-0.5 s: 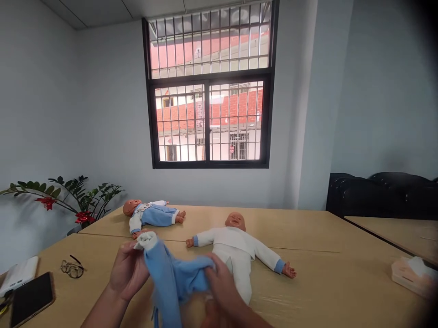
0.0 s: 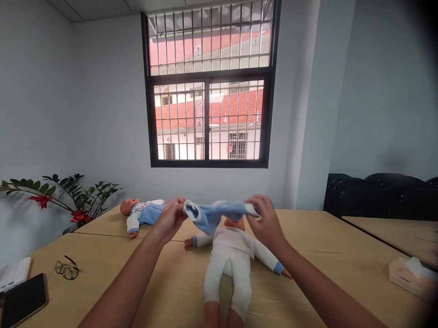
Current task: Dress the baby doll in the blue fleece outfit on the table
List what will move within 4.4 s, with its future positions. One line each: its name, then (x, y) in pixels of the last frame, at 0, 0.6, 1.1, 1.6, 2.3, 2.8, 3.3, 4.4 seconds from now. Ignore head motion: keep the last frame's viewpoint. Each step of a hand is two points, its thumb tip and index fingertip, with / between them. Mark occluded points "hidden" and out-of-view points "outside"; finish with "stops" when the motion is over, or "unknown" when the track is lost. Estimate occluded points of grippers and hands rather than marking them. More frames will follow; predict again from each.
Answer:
blue fleece overalls: (211, 216) (222, 287) (223, 284) (230, 283) (234, 278) (227, 283) (228, 284) (238, 284)
left hand: (187, 206)/(184, 205) (218, 264)/(219, 244) (221, 259)/(223, 254) unknown
right hand: (249, 212)/(244, 203) (228, 264)/(224, 251) (227, 260)/(221, 257) (230, 257)/(230, 259) (232, 249)/(229, 251) (230, 271)/(220, 256) (231, 284)/(219, 269) (238, 268)/(226, 258)

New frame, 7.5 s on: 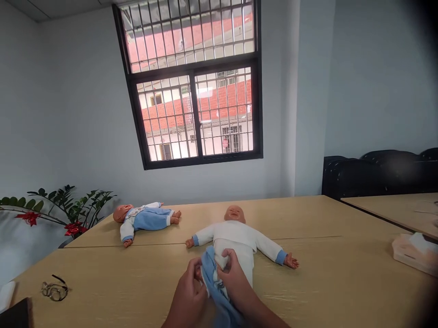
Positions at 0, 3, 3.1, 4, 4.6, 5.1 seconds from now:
blue fleece overalls: (218, 293) (239, 284) (237, 281) (236, 277) (234, 275) (230, 274)
left hand: (208, 278)/(207, 260) (241, 265)/(240, 260) (235, 259)/(233, 258) (241, 260)/(245, 253) (236, 253)/(249, 251) (228, 241)/(238, 245)
right hand: (212, 258)/(222, 254) (237, 248)/(236, 247) (236, 256)/(235, 251) (242, 255)/(238, 259) (247, 256)/(243, 255) (241, 256)/(241, 266)

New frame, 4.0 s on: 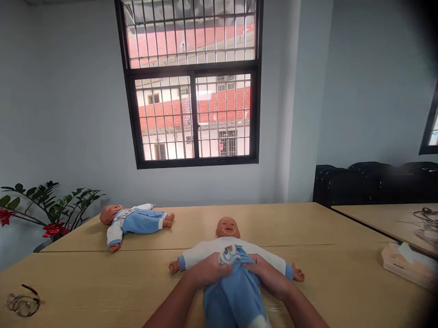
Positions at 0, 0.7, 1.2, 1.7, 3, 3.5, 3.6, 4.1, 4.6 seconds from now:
blue fleece overalls: (233, 290) (231, 288) (227, 287) (231, 292) hidden (254, 309) (254, 311) (259, 320) (255, 307)
baby doll in a white onesie: (229, 245) (229, 245) (229, 245) (229, 245) hidden (229, 259) (230, 259) stops
left hand: (239, 271)/(242, 262) (235, 264)/(247, 261) (225, 250)/(235, 253) (232, 292)/(248, 279) unknown
right hand: (240, 266)/(236, 270) (246, 267)/(240, 266) (240, 268)/(239, 278) (237, 274)/(239, 294) unknown

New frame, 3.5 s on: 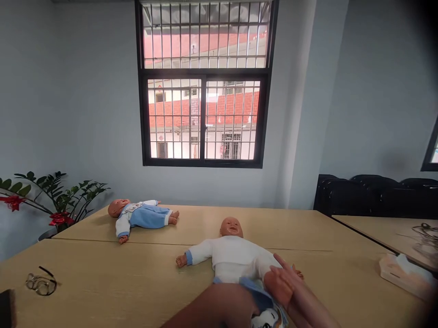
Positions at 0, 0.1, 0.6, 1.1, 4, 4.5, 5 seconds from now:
blue fleece overalls: (259, 302) (260, 304) (265, 311) (261, 299) hidden (258, 287) (261, 299)
right hand: (271, 260)/(272, 250) (267, 256)/(272, 247) (267, 282)/(265, 261) (262, 289)/(263, 266) unknown

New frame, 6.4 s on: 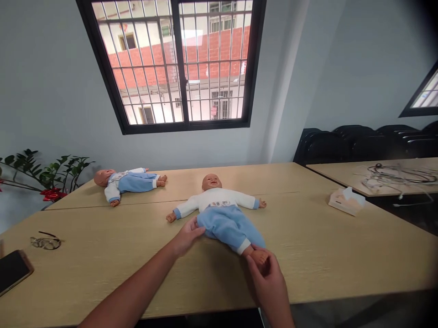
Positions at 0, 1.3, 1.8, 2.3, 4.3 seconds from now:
blue fleece overalls: (224, 223) (222, 229) (212, 223) (208, 226) (204, 228)
baby doll in a white onesie: (218, 203) (219, 208) (215, 206) (212, 207) (210, 211)
left hand: (205, 229)/(210, 218) (204, 220)/(199, 210) (191, 244)/(192, 238) (211, 292)/(202, 266) (235, 326)/(225, 301)
right hand: (252, 254)/(254, 250) (209, 281)/(213, 268) (223, 263)/(218, 256) (223, 231)/(215, 237) (219, 225)/(215, 225)

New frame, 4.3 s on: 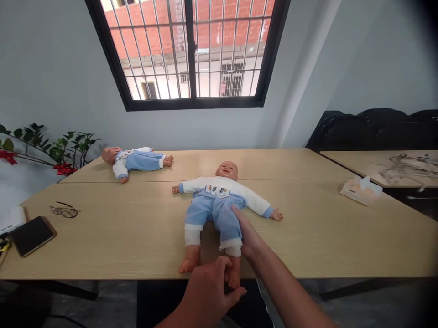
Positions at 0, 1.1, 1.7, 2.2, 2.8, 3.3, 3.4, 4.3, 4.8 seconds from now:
left hand: (240, 292)/(232, 271) (201, 192)/(199, 190) (194, 192)/(195, 189) (196, 188)/(197, 186) (197, 196)/(197, 188) (194, 187)/(190, 186) (194, 186)/(190, 187) (200, 189)/(196, 189) (197, 195)/(193, 191)
right hand: (229, 206)/(224, 206) (218, 184)/(216, 178) (193, 183)/(187, 178) (209, 173)/(196, 161) (210, 175)/(199, 170) (214, 184)/(201, 186) (213, 186)/(200, 188) (201, 179)/(203, 185) (185, 183)/(198, 185)

